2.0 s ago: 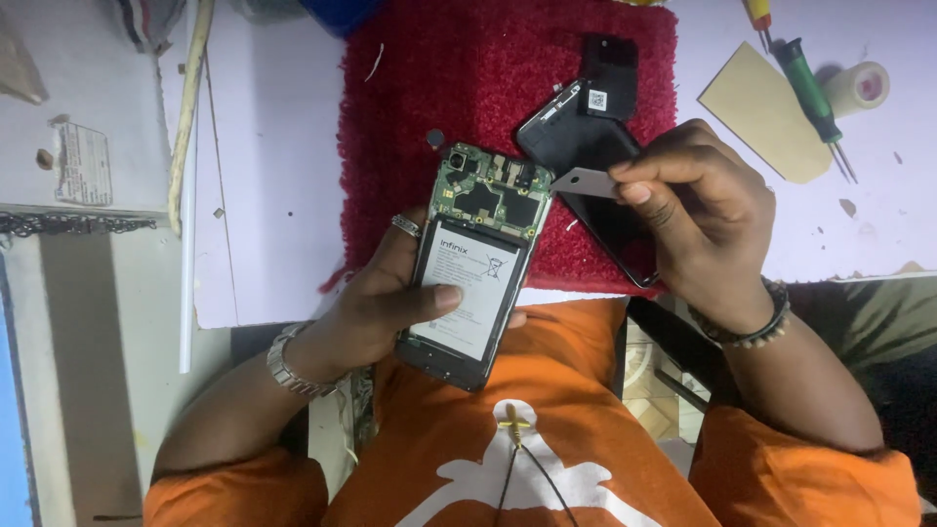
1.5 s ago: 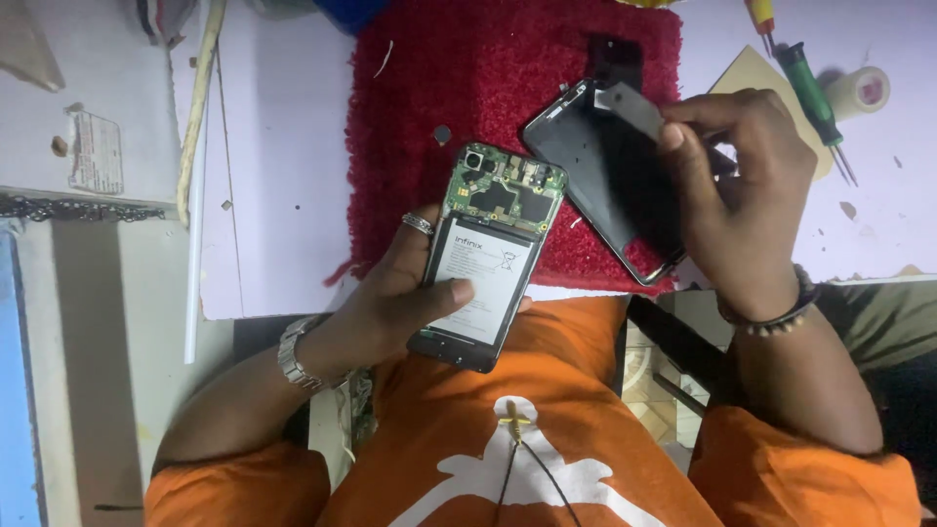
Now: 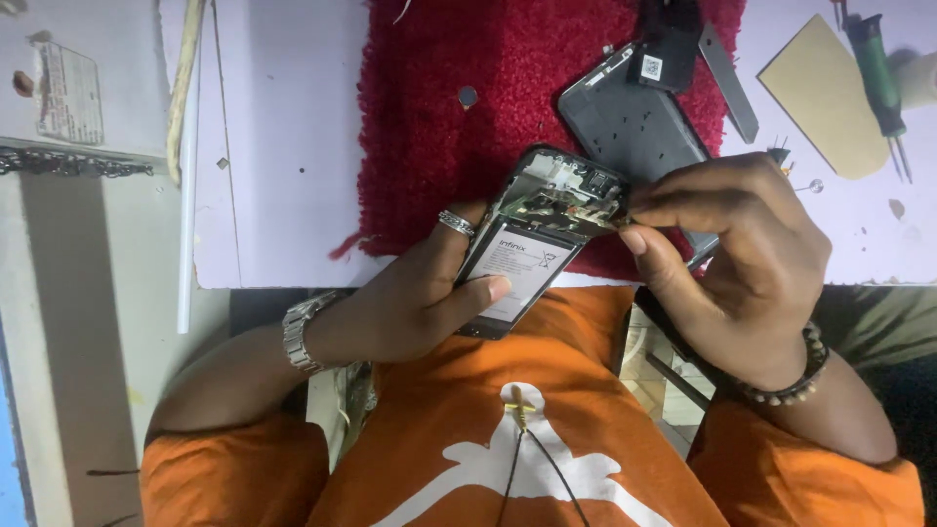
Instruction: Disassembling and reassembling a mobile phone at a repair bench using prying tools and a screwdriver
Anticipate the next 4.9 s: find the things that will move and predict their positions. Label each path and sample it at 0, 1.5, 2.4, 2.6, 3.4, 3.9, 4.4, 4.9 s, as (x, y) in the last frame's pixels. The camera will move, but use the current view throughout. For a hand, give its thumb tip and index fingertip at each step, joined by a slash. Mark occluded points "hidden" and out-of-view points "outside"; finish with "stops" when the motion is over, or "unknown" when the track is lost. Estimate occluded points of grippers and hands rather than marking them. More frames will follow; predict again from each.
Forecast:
opened smartphone with battery: (533, 246) (544, 249) (546, 252) (547, 252) (542, 250) (529, 270) (521, 290) (523, 276)
green phone circuit board: (568, 209) (580, 242) (576, 251) (580, 242) (575, 255) (561, 270) (552, 263) (541, 268)
left hand: (499, 285)/(500, 206) (497, 293)/(509, 226) (496, 295)/(511, 245) (496, 296)/(512, 245) (496, 295)/(509, 232) (503, 277)/(503, 266) (512, 280)/(462, 285) (505, 272)/(472, 276)
right hand: (626, 220)/(646, 219) (617, 264)/(657, 250) (613, 272)/(640, 263) (620, 259)/(654, 249) (609, 275)/(641, 272) (598, 295)/(630, 297) (591, 284)/(621, 275) (589, 288)/(613, 272)

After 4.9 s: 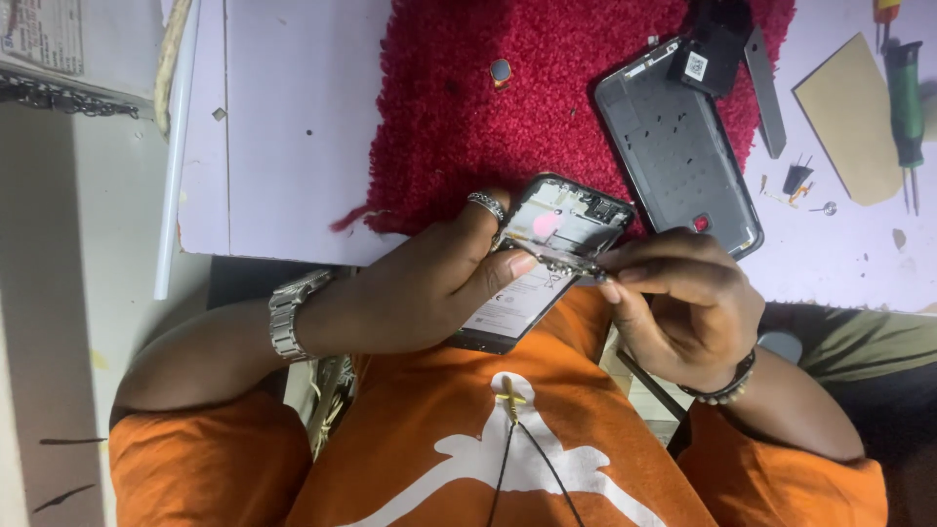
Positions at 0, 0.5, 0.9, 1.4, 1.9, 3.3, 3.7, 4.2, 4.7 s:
green phone circuit board: (559, 261) (558, 290) (554, 305) (556, 316) stops
left hand: (522, 260)/(484, 262) (517, 283)/(491, 263) (505, 288)/(518, 251) (512, 297)/(540, 246) (512, 292)/(488, 278) (502, 295)/(523, 248) (501, 293)/(476, 288) (502, 292)/(497, 275) (498, 291)/(492, 281)
right hand: (607, 286)/(636, 272) (588, 377)/(621, 315) (605, 399)/(609, 330) (591, 273)/(653, 260) (546, 270)/(533, 220) (553, 274)/(538, 237) (555, 271)/(538, 243) (539, 272)/(532, 241) (544, 275)/(537, 245)

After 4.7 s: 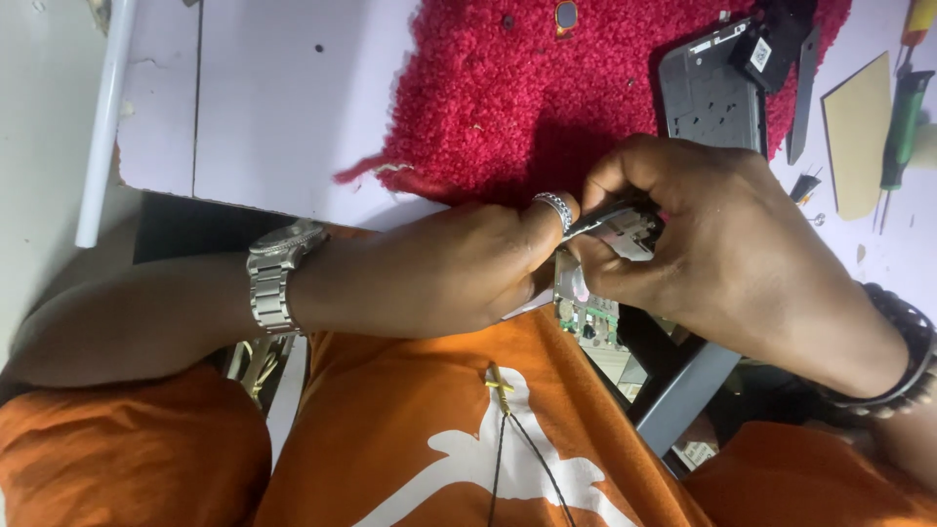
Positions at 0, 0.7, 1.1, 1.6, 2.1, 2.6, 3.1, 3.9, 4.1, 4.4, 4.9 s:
opened smartphone with battery: (583, 237) (585, 240) (583, 237) (577, 238) (576, 254) (588, 268) (598, 285) (593, 241) stops
green phone circuit board: (586, 300) (589, 295) (588, 296) (584, 297) (575, 308) (574, 312) (550, 311) (573, 267) stops
left hand: (523, 270)/(519, 259) (533, 266)/(549, 225) (519, 263)/(524, 251) (519, 269)/(521, 256) (507, 268)/(556, 225) (508, 253)/(562, 247) (545, 269)/(574, 257) (532, 333)/(562, 192) (552, 305)/(560, 196) (551, 285)/(548, 203) (551, 284)/(550, 213)
right hand: (586, 259)/(584, 225) (596, 249)/(593, 216) (584, 251)/(585, 209) (583, 247)/(581, 214) (614, 257)/(593, 214) (666, 379)/(685, 306) (556, 336)/(607, 340) (567, 306)/(593, 296) (556, 309)/(591, 290) (763, 356)/(791, 282) (773, 284)/(793, 265)

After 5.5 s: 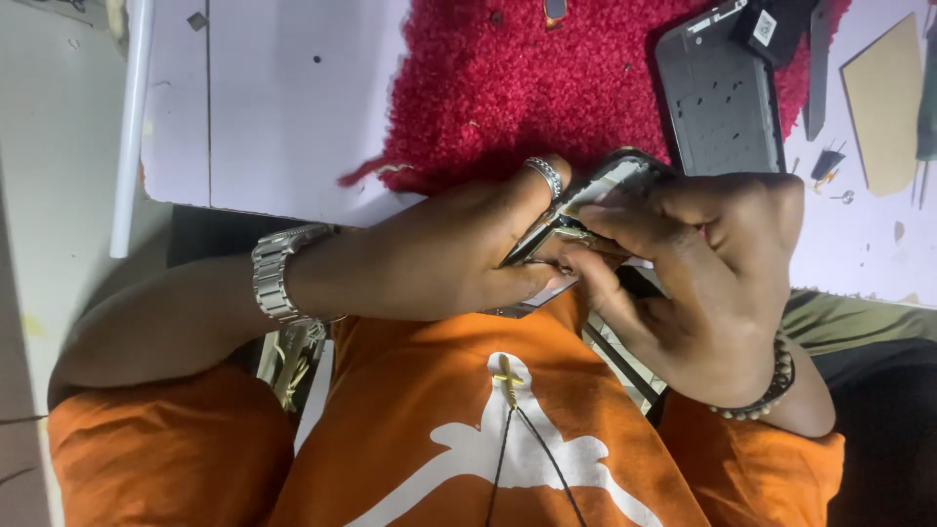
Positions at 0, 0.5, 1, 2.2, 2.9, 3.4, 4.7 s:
green phone circuit board: (564, 252) (556, 254) (557, 256) (572, 255) (570, 253) (575, 249) (611, 236)
left hand: (560, 282)/(566, 192) (557, 282)/(570, 192) (560, 284)/(573, 196) (547, 287)/(555, 205) (543, 278)/(535, 220) (555, 279)/(556, 214) (554, 267)/(553, 188)
right hand: (562, 247)/(597, 206) (553, 245)/(583, 219) (564, 242)/(588, 231) outside unknown

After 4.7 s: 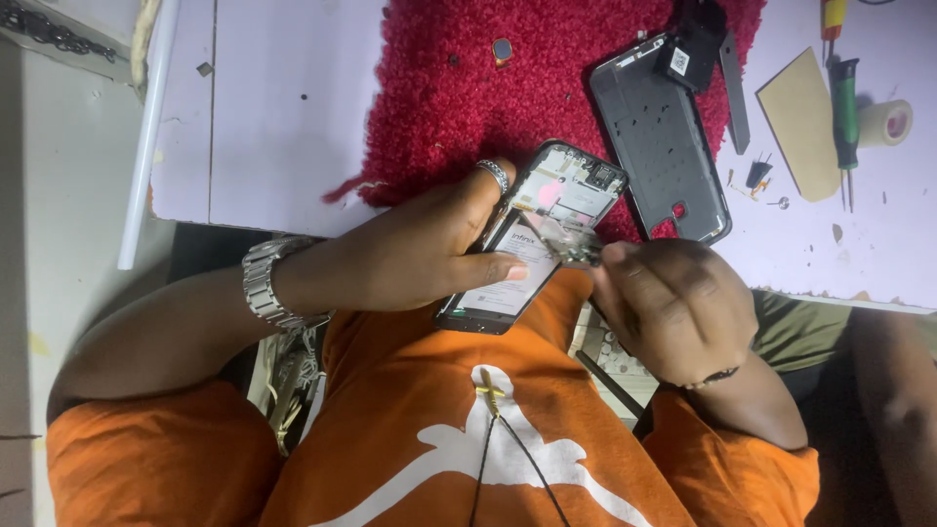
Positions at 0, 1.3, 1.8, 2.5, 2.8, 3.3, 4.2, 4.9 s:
opened smartphone with battery: (531, 240) (529, 250) (528, 252) (530, 252) (527, 252) (532, 251) (533, 257) (537, 264)
green phone circuit board: (564, 239) (574, 205) (572, 215) (571, 217) (570, 214) (573, 215) (581, 219) (578, 230)
right hand: (595, 262)/(619, 254) (593, 225)/(621, 180) (609, 217)/(615, 200) (615, 219)/(609, 203) (612, 216)/(611, 203) (618, 220)/(614, 211) (585, 246)/(620, 174) (573, 236)/(583, 215)

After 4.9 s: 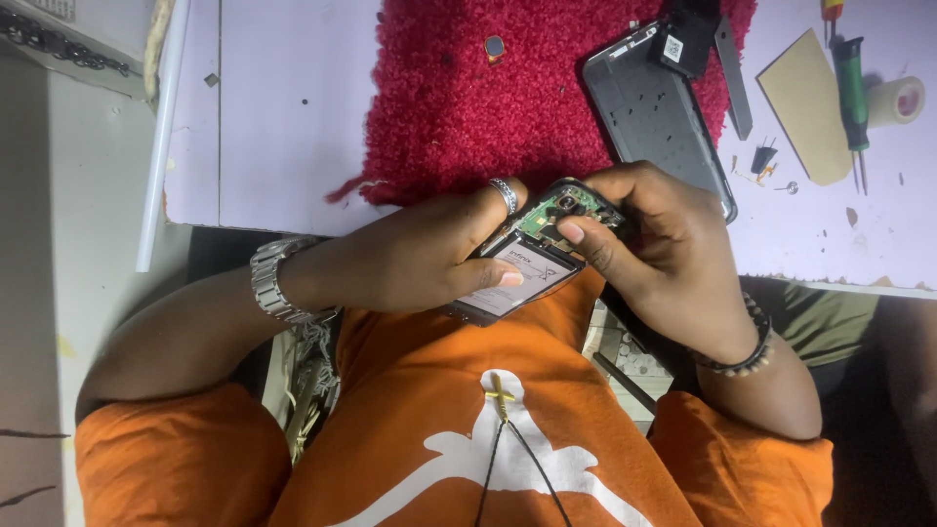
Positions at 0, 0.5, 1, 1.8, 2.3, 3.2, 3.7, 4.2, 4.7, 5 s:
opened smartphone with battery: (533, 255) (534, 244) (571, 216) (532, 187) (535, 192) (461, 193) (426, 168) (449, 168) stops
green phone circuit board: (571, 218) (568, 197) (584, 134) (538, 133) (539, 137) (507, 128) (523, 171) (533, 199) stops
black plastic board cover with QR label: (687, 34) (687, 34) (687, 34) (687, 34) (687, 34) (687, 34) (687, 34) (687, 34) (692, 20) (669, 106)
left hand: (510, 278)/(522, 208) (516, 271)/(520, 208) (555, 154)/(542, 136) (501, 157)/(494, 106) (505, 163)/(498, 120) (489, 115)/(460, 64) (505, 146)/(512, 136) (519, 177)/(529, 128) (531, 260)/(501, 185) (525, 244)/(503, 180)
right hand: (566, 225)/(575, 203) (562, 208)/(568, 171) (572, 145)/(546, 90) (529, 179)/(561, 108) (518, 172)/(557, 114) (777, 75)/(792, 44) (673, 82)/outside (669, 91)/outside (672, 71)/outside (637, 173)/(723, 42)

